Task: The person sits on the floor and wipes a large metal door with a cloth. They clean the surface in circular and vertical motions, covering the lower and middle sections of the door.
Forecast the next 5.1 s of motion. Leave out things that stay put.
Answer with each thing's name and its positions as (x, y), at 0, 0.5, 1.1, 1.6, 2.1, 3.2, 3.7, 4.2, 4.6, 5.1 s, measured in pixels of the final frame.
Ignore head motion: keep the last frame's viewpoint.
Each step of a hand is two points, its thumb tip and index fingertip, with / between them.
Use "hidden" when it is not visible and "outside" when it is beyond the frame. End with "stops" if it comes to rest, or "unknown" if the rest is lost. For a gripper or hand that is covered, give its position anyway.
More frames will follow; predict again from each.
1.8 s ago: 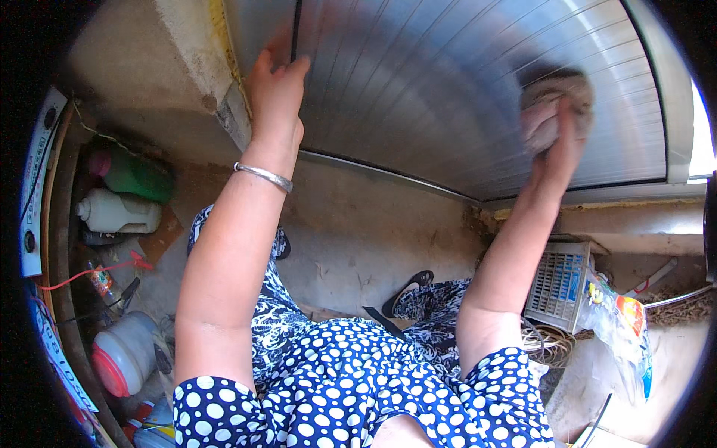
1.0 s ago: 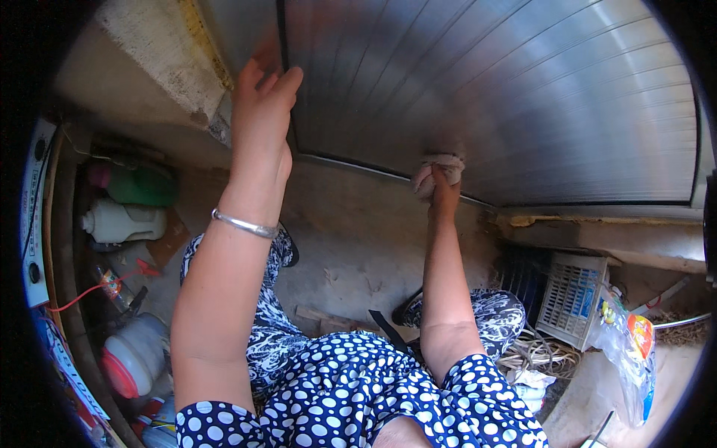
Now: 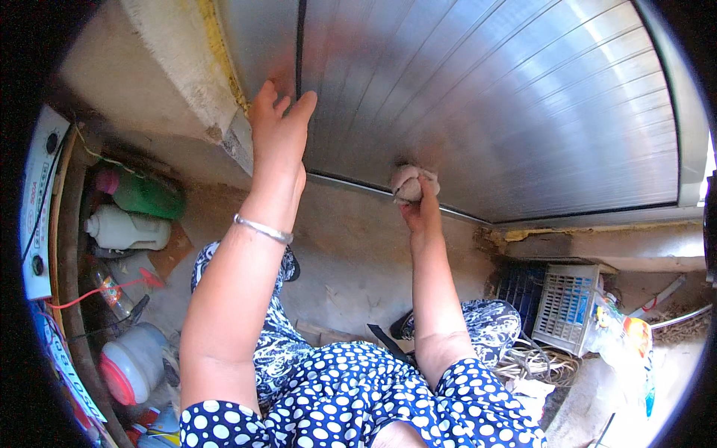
beige-pink cleaning cloth: (412, 184) (558, 108) (411, 181) (380, 203) (389, 172) (377, 180) (357, 194) (358, 166) (469, 53) (361, 145)
left hand: (310, 93)/(276, 83) (301, 87)/(277, 77) (311, 94)/(278, 86) (319, 102)/(277, 91) (314, 97)/(276, 89) (314, 99)/(278, 90) (314, 106)/(279, 96) (309, 98)/(279, 93) (303, 89)/(292, 72) (306, 91)/(281, 87)
right hand: (420, 176)/(416, 173) (578, 112)/(556, 85) (415, 171)/(407, 167) (378, 193)/(377, 195) (400, 162)/(390, 160) (383, 168)/(374, 168) (358, 183)/(354, 184) (372, 155)/(360, 152) (496, 60)/(461, 39) (371, 133)/(357, 129)

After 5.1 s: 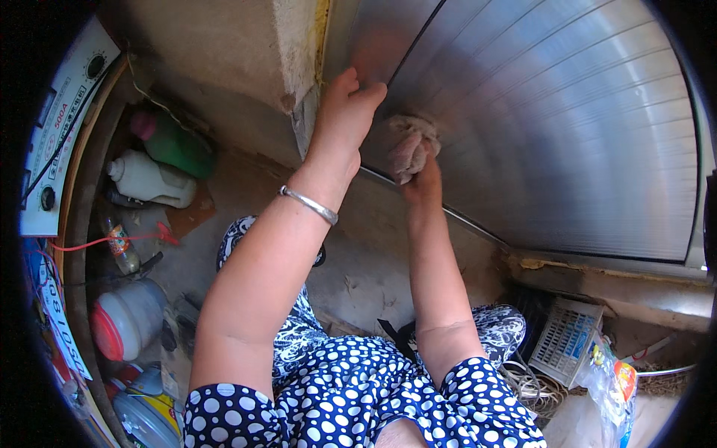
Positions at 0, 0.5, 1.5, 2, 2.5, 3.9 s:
beige-pink cleaning cloth: (412, 146) (371, 176) (409, 104) (400, 110) (360, 168) (534, 110)
left hand: (382, 82)/(351, 71) (381, 93)/(353, 77) (370, 76)/(362, 70) (365, 76)/(355, 70) (364, 89)/(352, 77) (362, 65)/(342, 54)
right hand: (426, 136)/(411, 130) (374, 166)/(369, 165) (427, 88)/(418, 84) (412, 96)/(409, 95) (364, 157)/(360, 161) (556, 111)/(544, 84)

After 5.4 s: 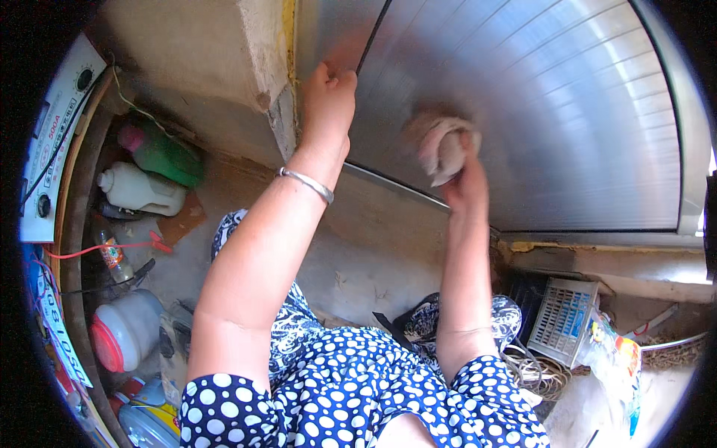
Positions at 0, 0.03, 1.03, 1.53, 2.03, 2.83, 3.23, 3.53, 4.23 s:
beige-pink cleaning cloth: (447, 147) (461, 140) (395, 181) (391, 178) (556, 142) (416, 148) (414, 143) (497, 29) (401, 78)
right hand: (462, 138)/(449, 132) (482, 131)/(466, 124) (403, 172)/(396, 173) (410, 173)/(401, 169) (578, 143)/(580, 136) (406, 174)/(396, 161) (415, 172)/(402, 160) (496, 80)/(475, 50) (385, 112)/(363, 90)

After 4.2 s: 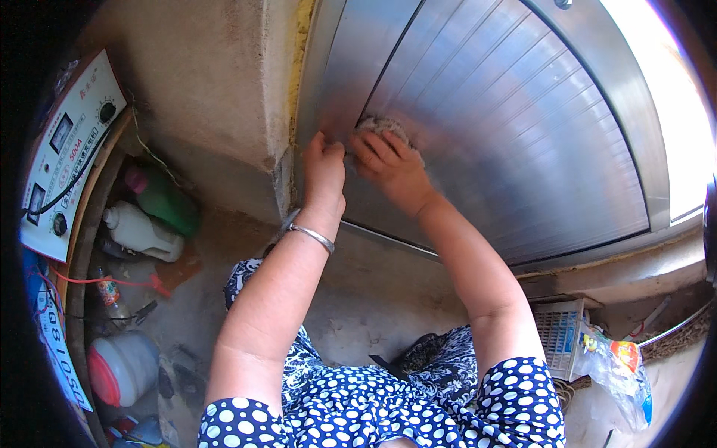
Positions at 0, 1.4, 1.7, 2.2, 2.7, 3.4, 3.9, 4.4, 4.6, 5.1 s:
beige-pink cleaning cloth: (383, 142) (448, 125) (412, 176) (404, 185) (498, 45) (378, 192) (393, 232) (457, 243) (458, 234) (467, 181)
left hand: (336, 143)/(331, 130) (335, 141)/(324, 127) (339, 141)/(322, 132) (341, 144)/(332, 132) (334, 141)/(323, 134) (344, 146)/(335, 140) (366, 157)/(362, 152) (435, 231)/(442, 236) (447, 242)/(452, 238) (481, 195)/(471, 158)
right hand: (371, 173)/(352, 155) (440, 163)/(429, 148) (396, 201)/(386, 181) (393, 210)/(385, 196) (476, 77)/(467, 55) (369, 214)/(353, 197) (395, 229)/(393, 219) (480, 243)/(467, 230) (482, 238)/(467, 222) (463, 233)/(469, 217)

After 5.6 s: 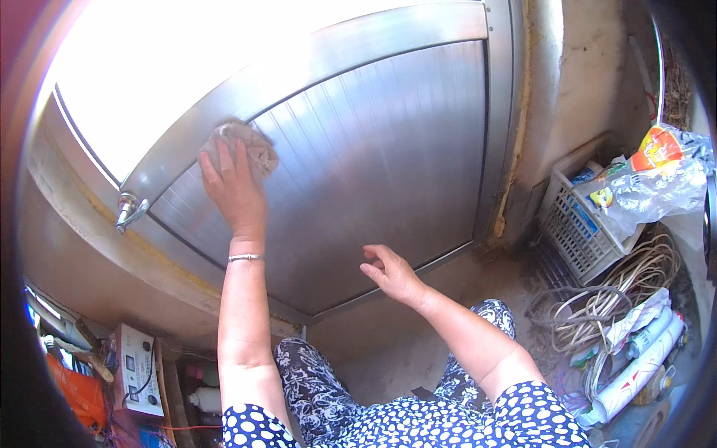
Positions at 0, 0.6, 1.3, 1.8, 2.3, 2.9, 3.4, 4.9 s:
beige-pink cleaning cloth: (242, 152) (312, 230) (308, 207) (296, 136) (343, 216) (346, 185) (359, 118) (474, 63)
left hand: (244, 166)/(242, 140) (312, 243)/(322, 226) (307, 219)/(322, 198) (286, 153)/(305, 125) (346, 229)/(357, 215) (350, 201)/(362, 182) (356, 135)/(377, 113) (463, 65)/(490, 57)
right hand: (365, 268)/(368, 249) (372, 294)/(373, 274) (363, 296)/(364, 277) (368, 292)/(370, 272) (366, 312)/(363, 291) (367, 313)/(367, 296) (374, 311)/(376, 296) (387, 307)/(382, 301)

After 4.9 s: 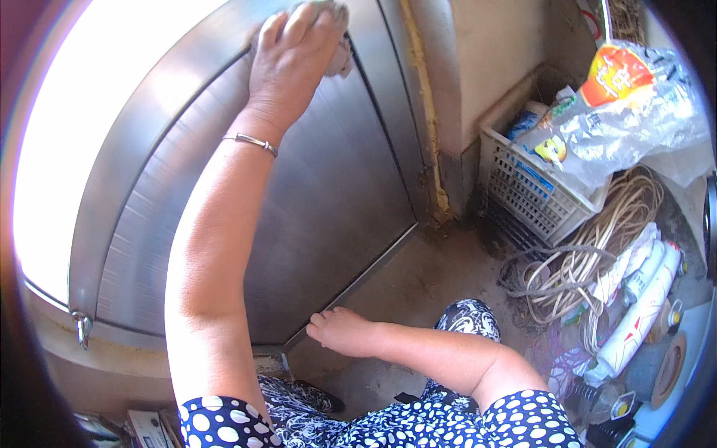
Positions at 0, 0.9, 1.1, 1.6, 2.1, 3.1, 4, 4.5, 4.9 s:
beige-pink cleaning cloth: (319, 39) (112, 180) (88, 240) (72, 275) (104, 201) (296, 9) (95, 246) (87, 274) (109, 212)
left hand: (306, 47)/(338, 22) (110, 205)/(103, 170) (89, 257)/(75, 228) (75, 277)/(67, 280) (112, 207)/(92, 191) (289, 19)/outside (109, 248)/(80, 239) (106, 258)/(70, 270) (126, 215)/(93, 200)
right hand: (327, 337)/(321, 332) (341, 328)/(331, 314) (346, 326)/(340, 314) (342, 335)/(336, 326) (331, 347)/(323, 343) (330, 320)/(325, 316) (344, 325)/(338, 315) (344, 333)/(337, 323) (345, 336)/(337, 326)

